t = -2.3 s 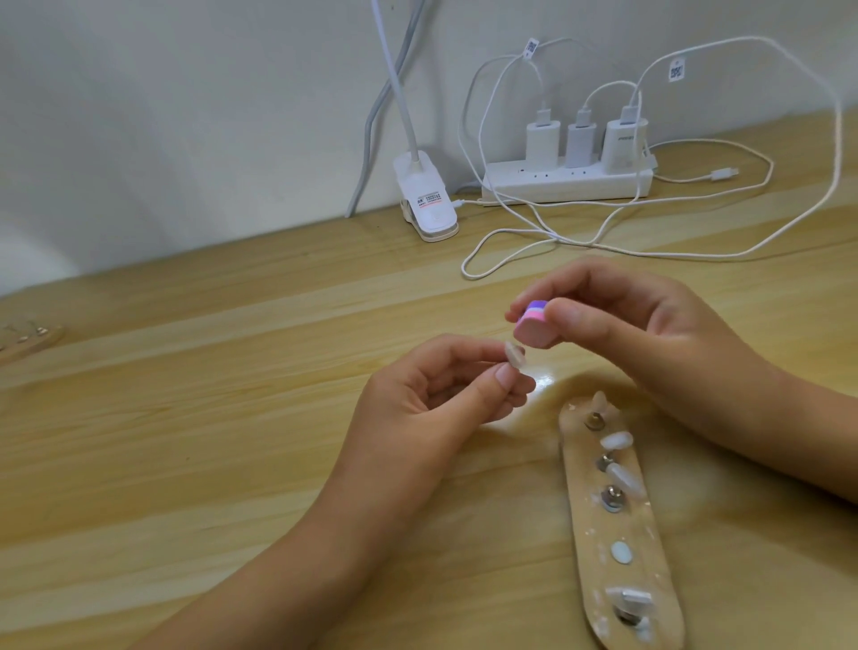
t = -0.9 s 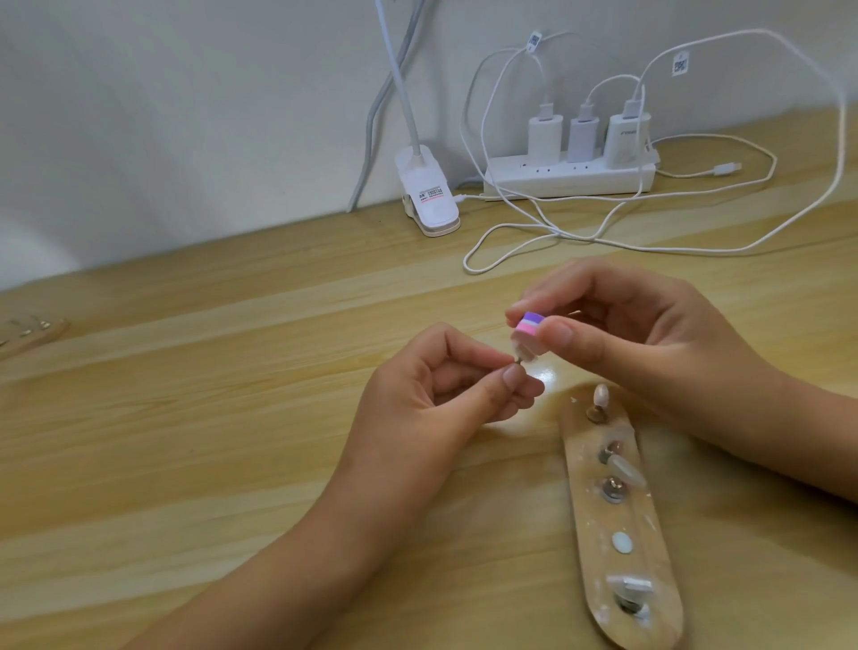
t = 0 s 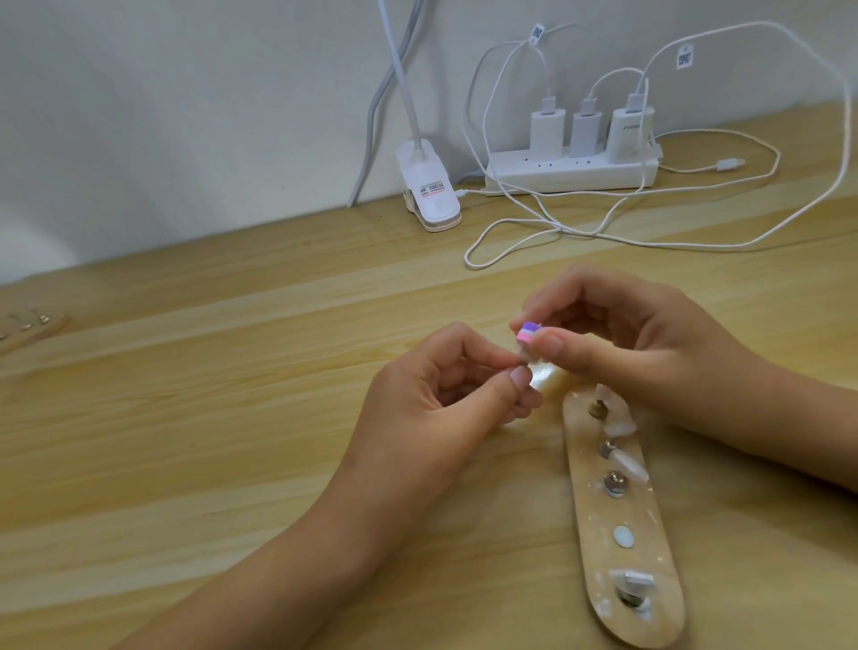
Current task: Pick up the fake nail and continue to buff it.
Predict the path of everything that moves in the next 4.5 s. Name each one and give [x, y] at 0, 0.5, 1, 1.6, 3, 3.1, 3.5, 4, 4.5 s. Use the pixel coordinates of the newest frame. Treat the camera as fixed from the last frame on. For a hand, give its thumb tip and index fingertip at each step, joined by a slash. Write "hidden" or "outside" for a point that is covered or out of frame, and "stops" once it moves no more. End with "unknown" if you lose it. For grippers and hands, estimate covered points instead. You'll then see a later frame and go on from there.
pink and purple nail buffer: [530, 334] [529, 332] [530, 333] [541, 328] [531, 333] [532, 327] [527, 356] [525, 347] [535, 341]
fake nail on metal stand: [527, 357] [522, 350] [522, 351] [526, 356] hidden hidden hidden hidden [519, 379]
left hand: [529, 376]/[526, 376] [524, 369]/[516, 375] [520, 370]/[516, 374] [522, 374]/[518, 376] [513, 354]/[522, 368] [515, 357]/[525, 371] [518, 364]/[527, 373] [516, 358]/[523, 383] [524, 367]/[521, 388]
right hand: [531, 338]/[524, 328] [539, 335]/[521, 326] [538, 326]/[523, 325] [553, 321]/[531, 316] [523, 365]/[508, 280] [523, 362]/[511, 279] [523, 377]/[506, 292] [526, 366]/[504, 280] [532, 364]/[508, 284]

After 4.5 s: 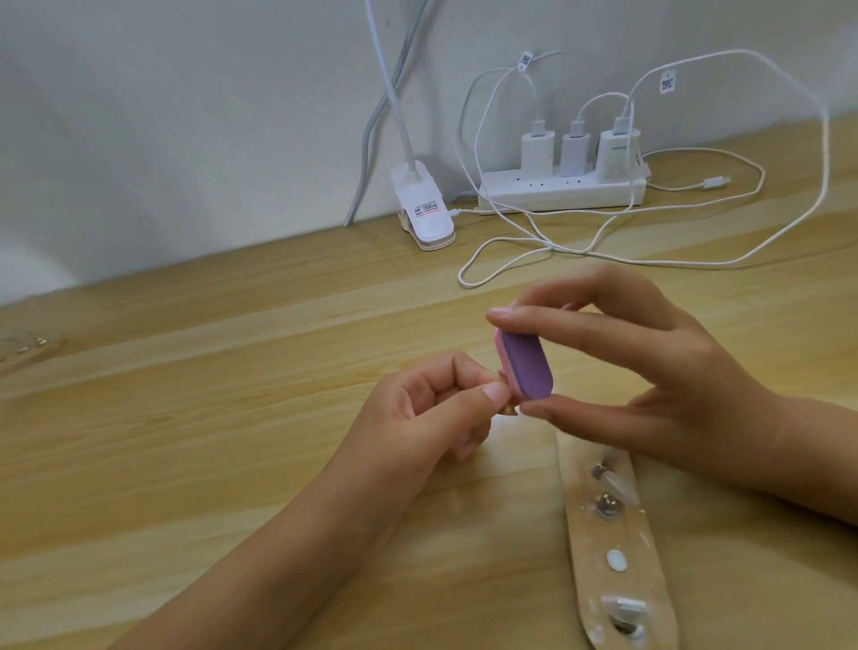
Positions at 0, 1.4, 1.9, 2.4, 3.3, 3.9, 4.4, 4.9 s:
pink and purple nail buffer: [524, 365] [549, 302] [524, 359] [516, 367] [505, 362] [541, 362] [542, 344] [547, 296]
fake nail on metal stand: [508, 403] [502, 357] hidden hidden hidden [519, 384] [518, 369] [487, 352]
left hand: [512, 392]/[510, 413] [499, 373]/[521, 377] [504, 378]/[541, 381] [503, 379]/[534, 386] [494, 374]/[519, 387] [526, 388]/[532, 392] [529, 384]/[534, 398] [488, 371]/[513, 390]
right hand: [522, 386]/[497, 308] [554, 316]/[525, 268] [534, 374]/[506, 318] [532, 372]/[495, 328] [511, 397]/[489, 299] [553, 366]/[521, 345] [531, 359]/[513, 336] [535, 326]/[520, 241]

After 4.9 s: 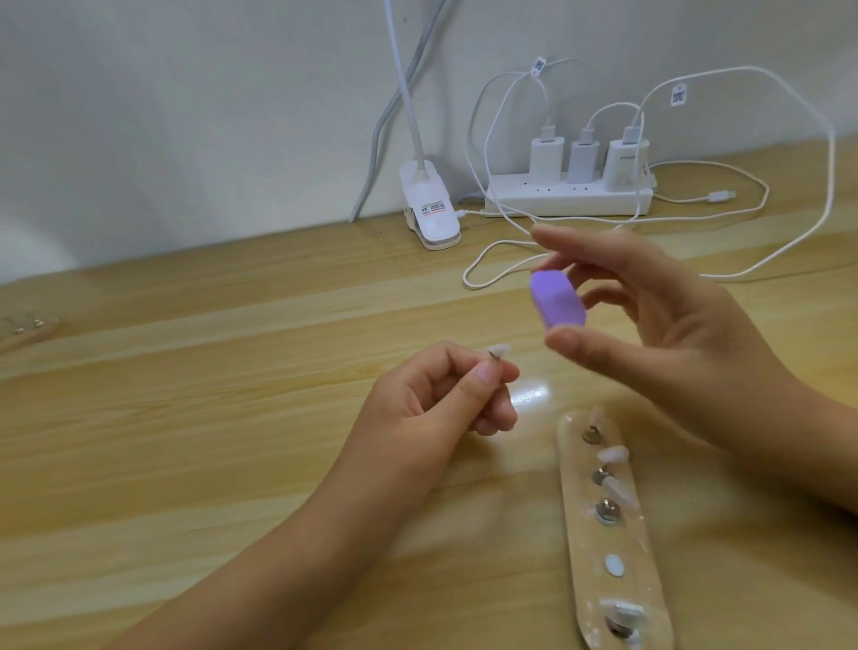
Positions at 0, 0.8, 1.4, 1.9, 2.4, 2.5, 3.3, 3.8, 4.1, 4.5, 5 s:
pink and purple nail buffer: [556, 300] [553, 310] [556, 306] [564, 303] [570, 281] [569, 284] [552, 361] [523, 382] [527, 367] [541, 317] [529, 376]
fake nail on metal stand: [497, 352] [635, 538] [602, 541] [632, 555] stops
fake nail on metal stand: [621, 617] [621, 617] [621, 617] [621, 617] [627, 587] [544, 437] [518, 392] [513, 389] [511, 387] [523, 384] [521, 401]
left hand: [495, 372]/[519, 391] [622, 536]/[623, 530] [576, 539]/[600, 502] [632, 615]/[642, 555] [616, 533]/[645, 518] [570, 437]/[591, 451] [537, 408]/[550, 447] [532, 404]/[536, 453] [536, 402]/[516, 462] [544, 404]/[564, 410] [544, 425]/[475, 394]
right hand: [543, 329]/[532, 244] [549, 330]/[519, 289] [552, 323]/[523, 284] [558, 324]/[529, 281] [571, 296]/[546, 249] [568, 299]/[542, 262] [544, 378]/[510, 320] [514, 414]/[486, 342] [517, 398]/[490, 343] [553, 324]/[517, 322] [531, 374]/[524, 365]

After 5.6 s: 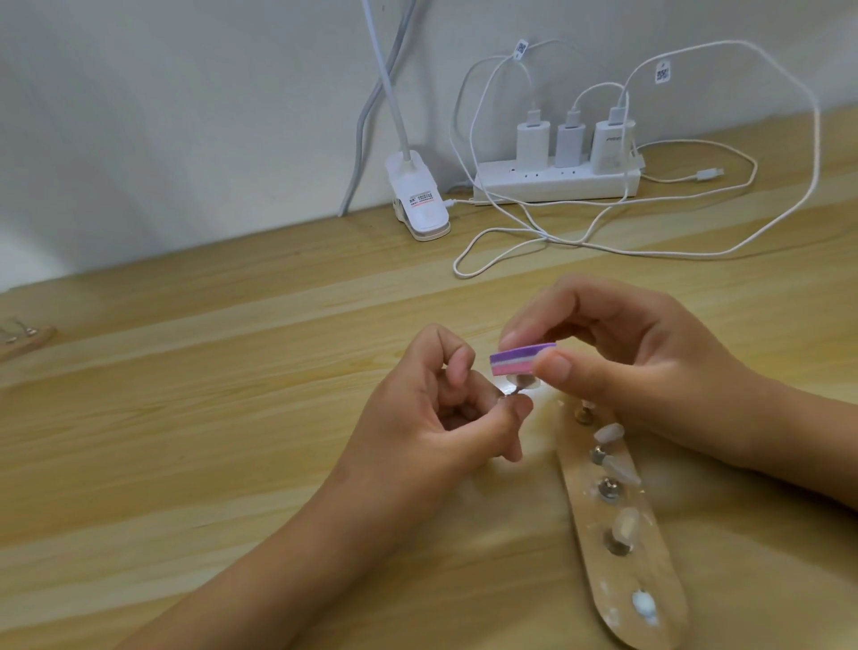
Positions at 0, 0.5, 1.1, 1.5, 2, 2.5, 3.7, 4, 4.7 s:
pink and purple nail buffer: [520, 359] [523, 338] [538, 288] [527, 287] [510, 340] [512, 336] [509, 357] [504, 356] [514, 332]
fake nail on metal stand: [516, 383] [513, 374] [500, 351] [504, 348] [503, 355] hidden hidden hidden [498, 349]
left hand: [532, 409]/[463, 387] [518, 394]/[480, 368] [513, 376]/[521, 363] [504, 368]/[518, 363] [513, 370]/[509, 378] [518, 382]/[517, 384] [520, 383]/[520, 395] [521, 387]/[519, 402] [503, 372]/[504, 369]
right hand: [516, 354]/[510, 351] [533, 320]/[519, 338] [563, 312]/[500, 262] [554, 303]/[520, 262] [519, 352]/[487, 325] [509, 363]/[522, 330] [512, 352]/[526, 344] [507, 345]/[524, 345] [535, 315]/[517, 316]

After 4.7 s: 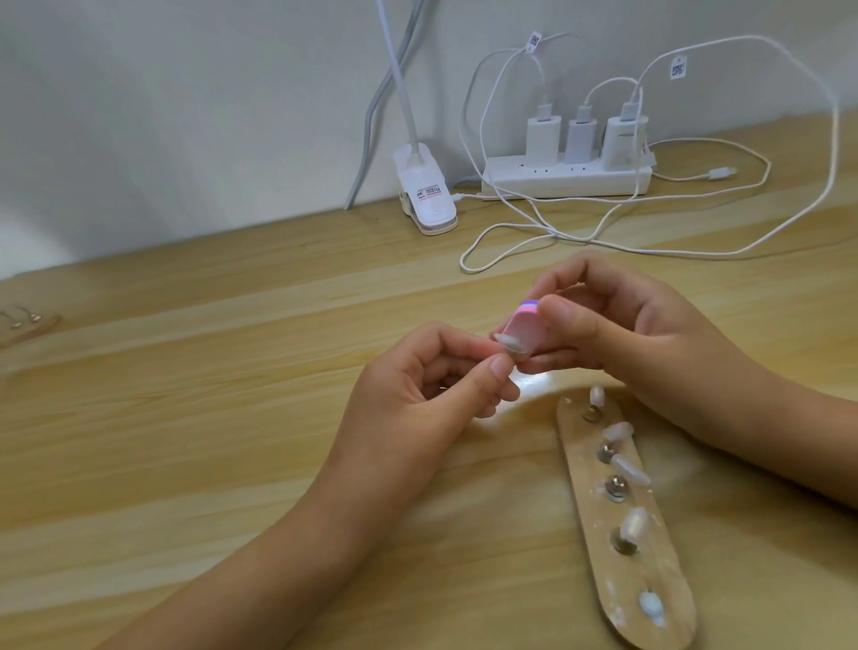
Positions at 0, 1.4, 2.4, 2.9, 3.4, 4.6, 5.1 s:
left hand: [513, 368]/[513, 364] [511, 367]/[504, 373] [522, 354]/[513, 356] [519, 366]/[495, 357] unknown
right hand: [546, 310]/[527, 312] [535, 331]/[501, 311] [522, 354]/[508, 298] [525, 372]/[511, 333] unknown

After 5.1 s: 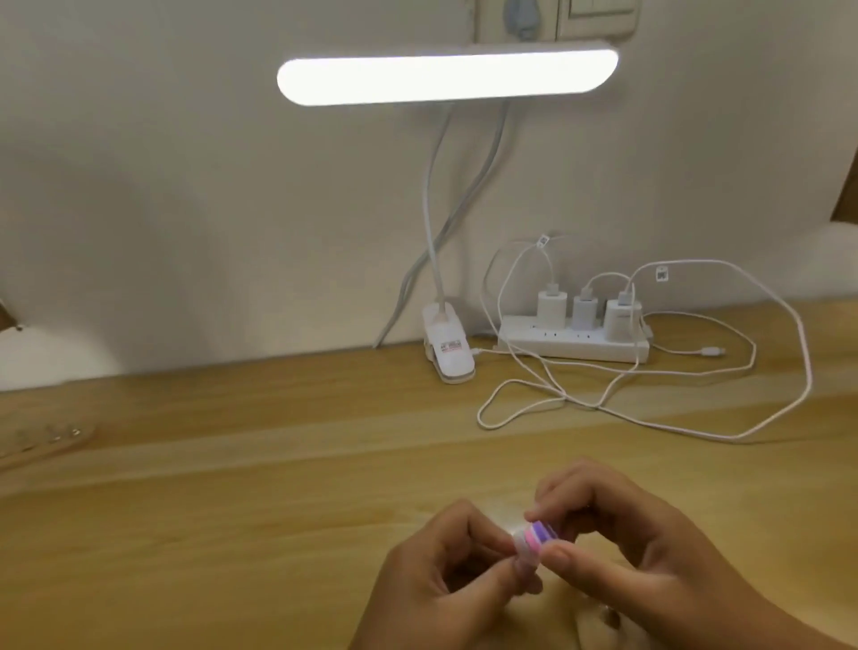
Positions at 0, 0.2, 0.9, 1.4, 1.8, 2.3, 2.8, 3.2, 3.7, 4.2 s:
fake nail on metal stand: hidden [523, 546] [521, 540] [524, 565] [526, 532] [535, 549] [545, 568] [540, 555] stops

